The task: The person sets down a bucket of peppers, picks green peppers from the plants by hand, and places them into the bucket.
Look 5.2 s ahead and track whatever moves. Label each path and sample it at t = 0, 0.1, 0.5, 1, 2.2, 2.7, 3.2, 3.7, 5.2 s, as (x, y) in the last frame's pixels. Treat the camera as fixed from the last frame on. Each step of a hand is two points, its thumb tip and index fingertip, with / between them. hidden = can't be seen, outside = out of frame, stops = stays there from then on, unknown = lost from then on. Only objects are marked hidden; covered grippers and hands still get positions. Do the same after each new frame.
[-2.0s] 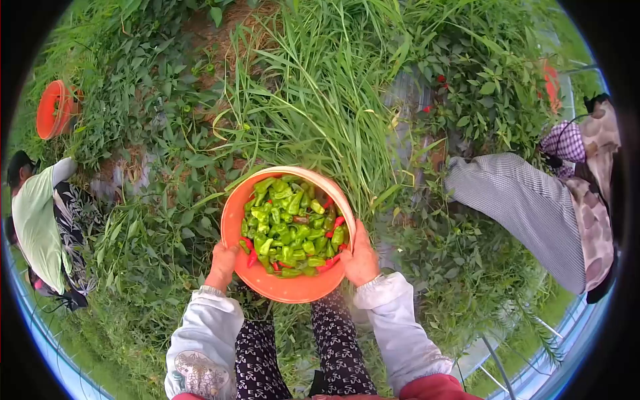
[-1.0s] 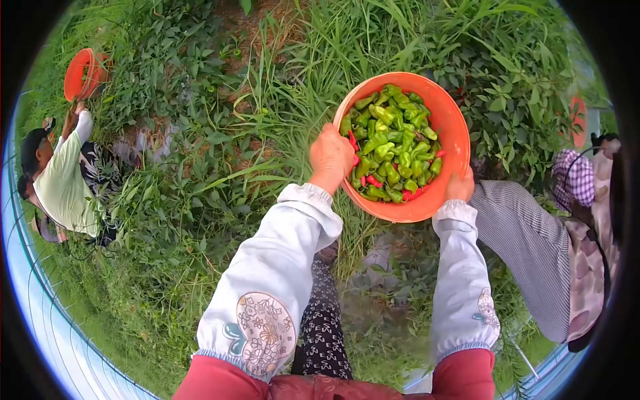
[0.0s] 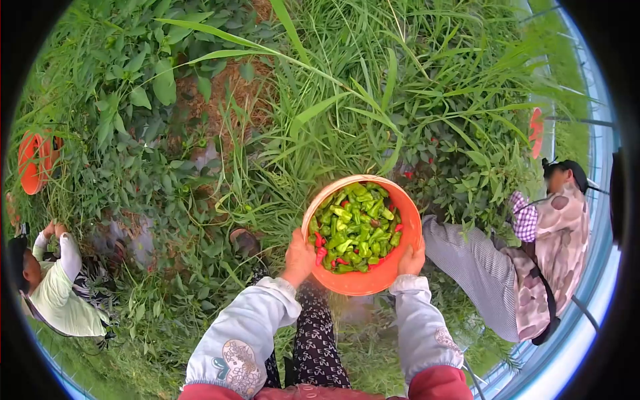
orange bucket of peppers: (362, 235) (362, 234) (368, 210) (349, 131) (351, 137) (351, 132) stops
leafy pepper plant branch: hidden hidden hidden hidden (221, 217) (221, 217) (217, 204) (108, 208) (141, 237)
left hand: (308, 245)/(301, 230) (308, 241)/(301, 227) (301, 224)/(297, 212) (300, 128)/(296, 115) (242, 231)/(232, 218) (231, 196)/(232, 187) (211, 209)/(206, 203) (144, 217)/(142, 204) (161, 246)/(162, 229)
right hand: (409, 247)/(417, 234) (410, 245)/(418, 232) (428, 225)/(434, 208) (403, 148)/(407, 140) (404, 147)/(402, 145) (404, 170)/(399, 165) (358, 226)/(351, 223) (267, 247)/(262, 241) (165, 231)/(159, 220)

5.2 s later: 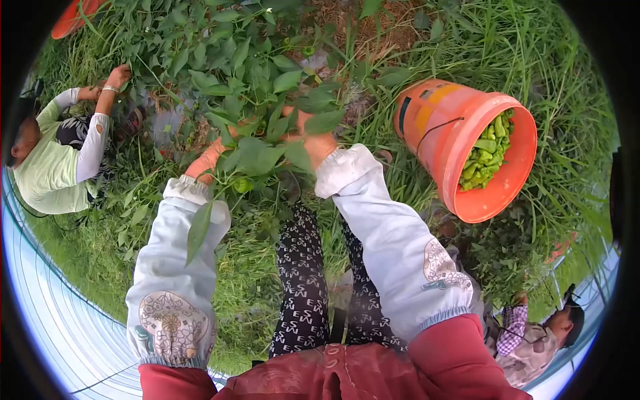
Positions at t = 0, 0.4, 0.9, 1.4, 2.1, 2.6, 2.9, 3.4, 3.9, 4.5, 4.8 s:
leafy pepper plant branch: (258, 135) (252, 137) (229, 138) (208, 92) (233, 78) (267, 84) (259, 82) (221, 79) (246, 107) (307, 132) (236, 112)
handful of green peppers: hidden (282, 156) (331, 161) (309, 148) (272, 128) (295, 159) (271, 221) (337, 106) (306, 128) (325, 160) (451, 166)
left hand: (255, 145)/(262, 123) (259, 146)/(268, 124) (241, 138)/(252, 124) (240, 101)/(250, 98) (252, 110)/(262, 111) (276, 119)/(283, 114) (266, 114)/(275, 110) (217, 104)/(223, 120) (261, 132)/(262, 122) (284, 152)/(286, 143) (219, 129)/(241, 129)
right hand: (276, 133)/(273, 115) (273, 153)/(270, 138) (331, 149)/(327, 141) (297, 140)/(298, 136) (260, 134)/(272, 121) (286, 153)/(284, 156) (261, 217)/(255, 216) (325, 115)/(327, 104) (295, 142)/(300, 133) (318, 169)/(326, 168) (440, 162)/(446, 144)

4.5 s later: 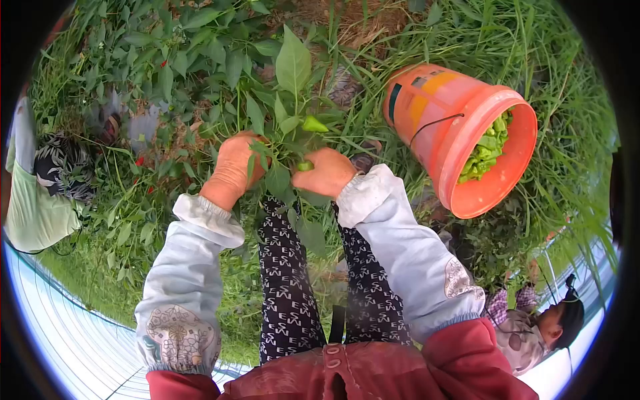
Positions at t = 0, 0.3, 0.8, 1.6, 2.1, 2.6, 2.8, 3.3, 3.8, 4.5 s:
leafy pepper plant branch: (280, 140) (192, 129) (132, 111) (139, 112) (137, 109) (130, 109) (124, 117) (187, 171) (283, 169) (292, 142)
handful of green peppers: (304, 166) (448, 178) (476, 152) hidden hidden hidden hidden hidden hidden hidden
handful of green peppers with a leaf: hidden hidden hidden hidden hidden hidden hidden (277, 162) (318, 165) (285, 189)
left hand: (260, 158)/(261, 148) (187, 141)/(211, 136) (157, 115)/(165, 113) (159, 113)/(170, 108) (159, 116)/(169, 110) (159, 118)/(166, 112) (150, 125)/(157, 118) (206, 175)/(204, 158) (258, 182)/(266, 160) (214, 122)/(214, 119)
right hand: (296, 179)/(307, 174) (434, 174)/(443, 151) (484, 156)/(488, 137) (251, 148)/(248, 136) (248, 146)/(247, 133) (240, 154)/(243, 139) (249, 151)/(252, 136) (274, 145)/(275, 147) (309, 159)/(307, 150) (268, 194)/(267, 180)

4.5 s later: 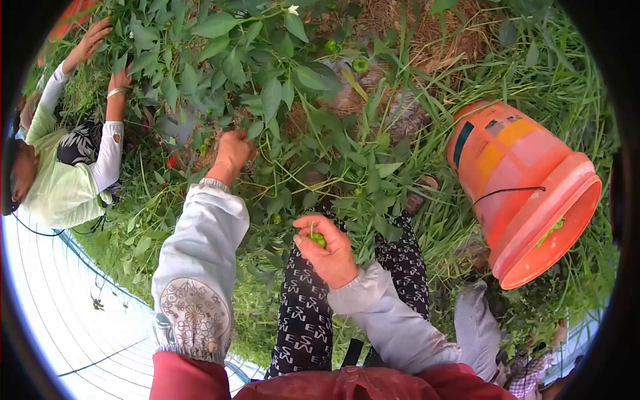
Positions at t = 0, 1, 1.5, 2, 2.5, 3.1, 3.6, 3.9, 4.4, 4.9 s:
handful of green peppers with a leaf: (317, 240) (325, 227) (337, 227) (329, 231) (328, 232) (320, 239) (301, 245) (293, 254) (298, 249) (313, 239)
left hand: (251, 137)/(252, 132) (261, 140)/(259, 132) (217, 142)/(226, 145) (240, 197)/(242, 193) (233, 231)/(239, 216) (278, 221)/(271, 187) (275, 211)/(276, 189) (243, 192)/(247, 172) (285, 127)/(295, 117) (276, 112)/(270, 104)
right hand: (296, 242)/(297, 226) (303, 228)/(305, 212) (313, 227)/(313, 208) (309, 231)/(310, 214) (309, 232)/(310, 213) (301, 242)/(298, 210) (286, 249)/(292, 229) (284, 264)/(284, 240) (289, 263)/(284, 237) (303, 250)/(301, 225)

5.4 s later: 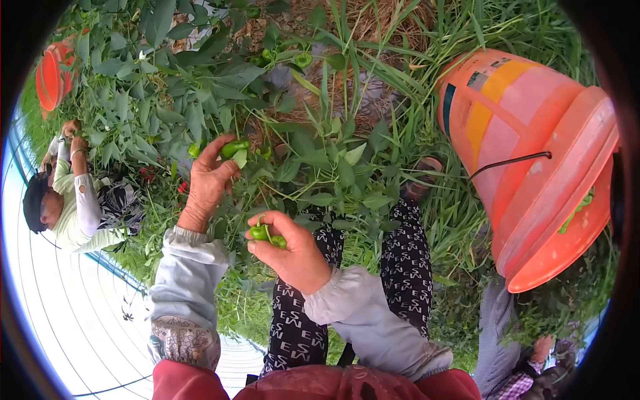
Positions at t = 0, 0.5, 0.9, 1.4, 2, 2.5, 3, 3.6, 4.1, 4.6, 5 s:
handful of green peppers with a leaf: (268, 236) (282, 224) (281, 216) (281, 208) (269, 224) (268, 223) (270, 224) (270, 221) (273, 212) (274, 214) (284, 215)
handful of small green peppers: hidden hidden hidden hidden hidden (225, 172) hidden hidden (242, 149) (243, 34) (265, 56)
left hand: (234, 165)/(232, 142) (226, 198)/(223, 174) (269, 229)/(259, 197) (246, 176)/(250, 163) (213, 141)/(210, 136) (247, 167)/(248, 156) (235, 96)/(239, 89) (251, 110)/(247, 103) (249, 149)/(250, 144) (256, 33)/(234, 29) (288, 29)/(291, 43)
right hand: (252, 244)/(254, 225) (262, 234)/(265, 205) (265, 222)/(276, 200) (282, 209)/(290, 197) (266, 227)/(269, 211) (264, 225)/(268, 210) (269, 224)/(271, 208) (268, 222)/(272, 206) (275, 213)/(278, 198) stops

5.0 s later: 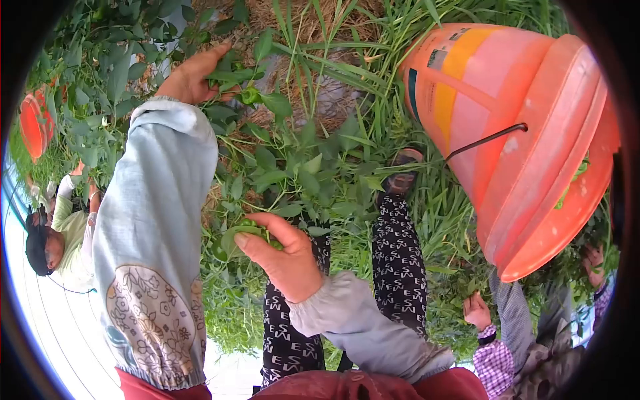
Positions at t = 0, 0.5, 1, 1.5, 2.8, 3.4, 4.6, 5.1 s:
handful of green peppers with a leaf: (246, 238) (258, 223) (229, 169) (268, 187) (389, 314) (559, 282) hidden hidden
handful of small green peppers: (216, 80) (224, 74) (176, 122) (151, 150) (291, 323) outside (599, 292) hidden
left hand: (233, 49)/(240, 61) (241, 90)/(236, 75) (195, 125)/(191, 106) (175, 149)/(158, 127) (327, 334)/(328, 301) (449, 392)/(472, 364) unknown
right hand: (240, 241)/(241, 222) (265, 220)/(264, 204) (224, 146)/(223, 140) (281, 164)/(279, 157) (383, 334)/(390, 296) (554, 295)/(583, 262) (372, 334)/(371, 312) (264, 276)/(264, 263)

